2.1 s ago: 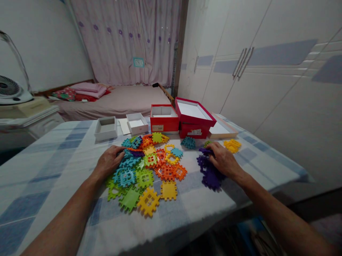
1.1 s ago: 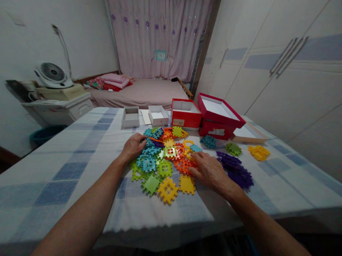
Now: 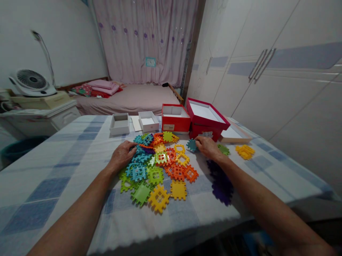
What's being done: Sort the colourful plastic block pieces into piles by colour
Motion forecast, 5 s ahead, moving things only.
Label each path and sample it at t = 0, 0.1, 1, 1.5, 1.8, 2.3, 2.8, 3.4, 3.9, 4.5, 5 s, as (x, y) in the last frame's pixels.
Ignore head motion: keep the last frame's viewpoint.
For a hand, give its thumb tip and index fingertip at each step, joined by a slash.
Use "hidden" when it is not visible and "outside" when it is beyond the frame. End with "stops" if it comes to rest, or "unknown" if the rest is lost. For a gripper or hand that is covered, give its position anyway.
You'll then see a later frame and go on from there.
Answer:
teal lattice block piece: (147, 139) (147, 139) (147, 139) (147, 143) (159, 138) (186, 141) stops
purple lattice block piece: (149, 151) (149, 151) (149, 151) (149, 151) (149, 151) (149, 151) (149, 151) (149, 151) (149, 151) (149, 143) (152, 143)
right hand: (197, 141)/(194, 142) (199, 138)/(195, 139) (161, 140)/(153, 131) (152, 144)/(149, 142) (162, 137)/(160, 136) (190, 141)/(187, 135) (180, 157)/(182, 150) (177, 140)/(175, 135) (163, 145)/(163, 140) (154, 144)/(154, 138) (154, 148)/(159, 147)

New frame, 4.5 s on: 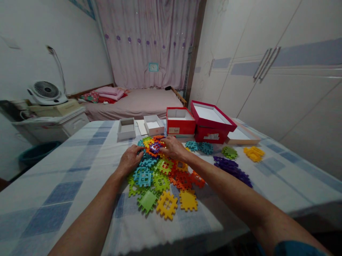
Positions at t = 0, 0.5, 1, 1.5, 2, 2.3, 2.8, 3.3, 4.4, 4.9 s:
purple lattice block piece: (156, 147) (159, 147) (181, 137) (222, 155) (218, 172) hidden hidden hidden hidden hidden
bunch of orange block pieces: hidden hidden (179, 145) (230, 165) (236, 161) (200, 181) (199, 179) (186, 181) (172, 207) (182, 186)
yellow window block piece: (167, 205) (167, 205) (167, 205) (167, 205) (167, 205) (167, 205) (167, 205) (167, 205) (162, 200) (173, 181)
right hand: (160, 148)/(160, 142) (160, 151)/(165, 150) (181, 139)/(180, 137) (225, 157)/(225, 156) (233, 156)/(231, 155) (203, 182)/(195, 173) (200, 181)/(201, 178) (189, 178)/(191, 179) (173, 207)/(173, 201) (180, 186)/(180, 179)

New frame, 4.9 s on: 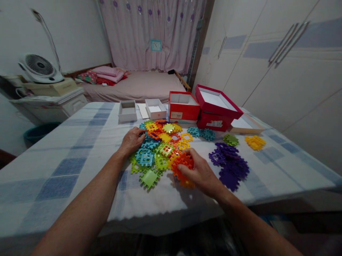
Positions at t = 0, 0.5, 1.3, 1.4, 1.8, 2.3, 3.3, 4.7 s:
bunch of orange block pieces: (182, 167) (183, 164) (260, 160) (266, 164) (264, 167) (265, 167) (271, 164) (281, 165)
yellow window block piece: (174, 162) (177, 158) hidden hidden hidden hidden (259, 163) (266, 161)
right hand: (180, 167)/(181, 160) (182, 162)/(184, 155) (261, 157)/(265, 154) (267, 161)/(270, 158) (271, 159)/(273, 155) (251, 144)/(254, 139) (275, 161)/(273, 155) (264, 164)/(268, 158)

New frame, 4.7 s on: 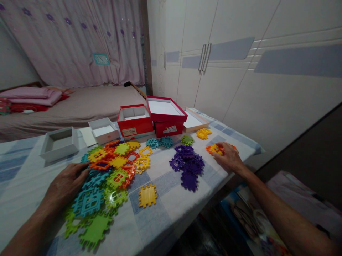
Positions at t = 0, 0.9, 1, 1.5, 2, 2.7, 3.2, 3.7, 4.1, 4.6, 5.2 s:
yellow window block piece: (215, 149) (208, 135) stops
solid purple block piece: (189, 181) (189, 181) (186, 179) (176, 172) stops
bunch of yellow frame block pieces: (142, 164) (142, 164) (142, 164) (142, 164) (142, 164) (141, 165) (142, 156) (145, 159) (144, 153) (142, 155) (141, 154)
right hand: (214, 153)/(216, 146) (195, 187)/(186, 155) (189, 183)/(183, 154) (191, 144)/(183, 139) (187, 143)/(180, 140) (143, 172)/(137, 165) (140, 167)/(135, 159) (145, 156)/(146, 158) (144, 156)/(141, 150) (145, 164)/(139, 150) (144, 160)/(140, 150)

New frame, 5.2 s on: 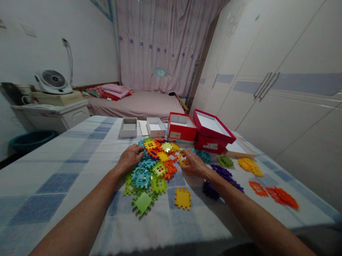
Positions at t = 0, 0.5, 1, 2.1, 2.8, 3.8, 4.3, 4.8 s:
bunch of yellow frame block pieces: (182, 158) (231, 160) (254, 166) (250, 163) stops
bunch of yellow block pieces: hidden (175, 147) (175, 147) (175, 147) (175, 147) (174, 149) (173, 147) (167, 152)
right hand: (182, 165)/(180, 154) (224, 157)/(227, 151) (255, 160)/(259, 157) (237, 151)/(234, 151) (241, 149)/(239, 148) (172, 155)/(173, 148) (173, 152)/(174, 144) (164, 163)/(161, 152)

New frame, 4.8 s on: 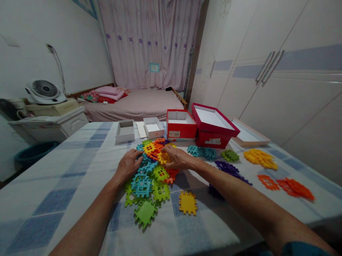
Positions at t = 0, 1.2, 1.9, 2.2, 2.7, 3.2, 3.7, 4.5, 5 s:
bunch of yellow block pieces: (167, 154) (256, 153) stops
bunch of orange lattice block pieces: (172, 173) (172, 173) (171, 174) (170, 171) (174, 164) (176, 164) (177, 164) (173, 175) (186, 173)
right hand: (165, 166)/(162, 155) (252, 151)/(255, 146) (175, 186)/(168, 169) (170, 181)/(166, 168) (179, 168)/(176, 166) unknown

